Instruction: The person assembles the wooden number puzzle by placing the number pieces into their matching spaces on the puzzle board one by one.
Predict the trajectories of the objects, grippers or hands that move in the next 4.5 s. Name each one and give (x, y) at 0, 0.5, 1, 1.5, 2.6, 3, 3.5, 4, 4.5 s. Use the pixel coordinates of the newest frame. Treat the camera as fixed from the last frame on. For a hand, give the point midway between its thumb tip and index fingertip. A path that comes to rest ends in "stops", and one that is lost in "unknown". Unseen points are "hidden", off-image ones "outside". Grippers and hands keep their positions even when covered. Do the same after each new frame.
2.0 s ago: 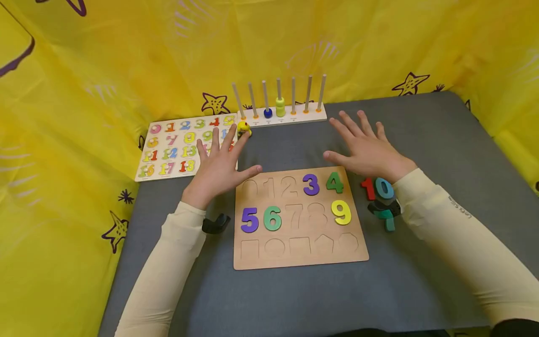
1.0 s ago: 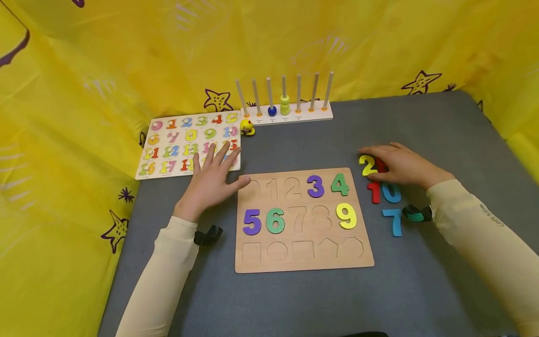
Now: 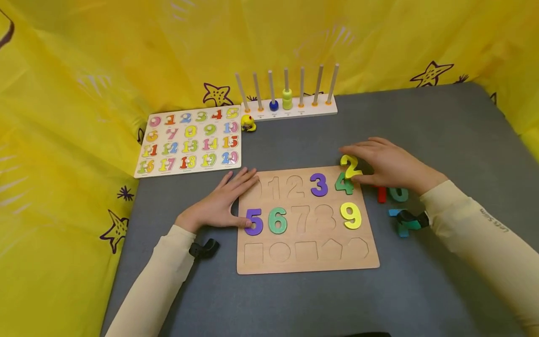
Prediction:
yellow wooden number 2: (350, 167) (304, 183) (296, 186) stops
red wooden number 8: (391, 163) (391, 163) (391, 163) (391, 163) (391, 163) (395, 161) (394, 160) (368, 181) (332, 216)
left hand: (251, 200) (249, 192) (248, 191) (249, 191) (249, 189) (248, 190) (248, 188) stops
right hand: (345, 167) (295, 182) (287, 185) (287, 186) (396, 164) (394, 164) (393, 163) (365, 184) (328, 218)

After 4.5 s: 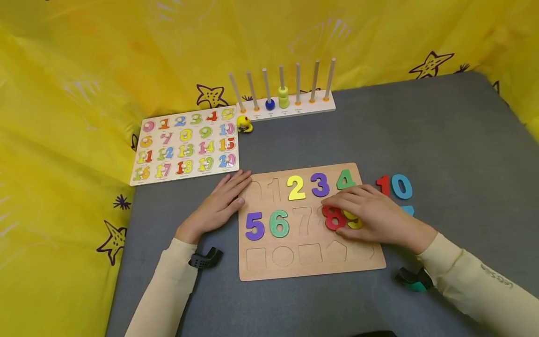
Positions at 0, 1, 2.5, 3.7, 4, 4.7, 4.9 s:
red wooden number 1: (384, 185) (384, 185) (384, 185) (371, 185) (372, 183) (278, 188) (271, 191)
right hand: (329, 220) (321, 223) (381, 190) (369, 185) (368, 183) (273, 189) (264, 189)

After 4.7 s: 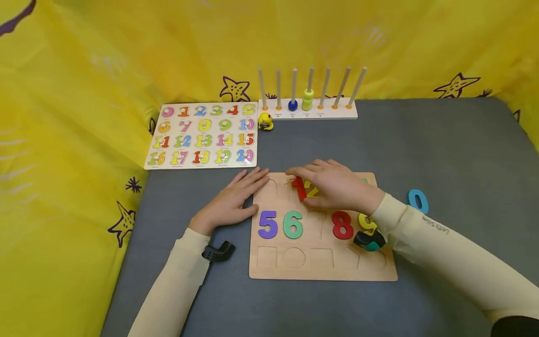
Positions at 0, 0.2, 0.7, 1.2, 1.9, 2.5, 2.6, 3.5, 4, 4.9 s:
blue wooden number 0: (418, 201) (418, 201) (418, 201) (418, 201) (417, 199) (406, 195) (391, 194) (269, 192) stops
right hand: (294, 188) (284, 188) (282, 189) (328, 187) (413, 204) (403, 199) (388, 198) (259, 191) (256, 188) (376, 184)

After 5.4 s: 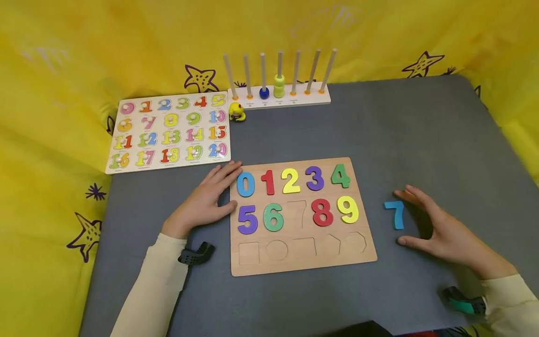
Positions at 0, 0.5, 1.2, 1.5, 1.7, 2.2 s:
blue wooden number 7: (397, 213) (395, 214) (314, 215) (295, 214) stops
right hand: (405, 216) (397, 215) (312, 221) (295, 220) (291, 219) (290, 221)

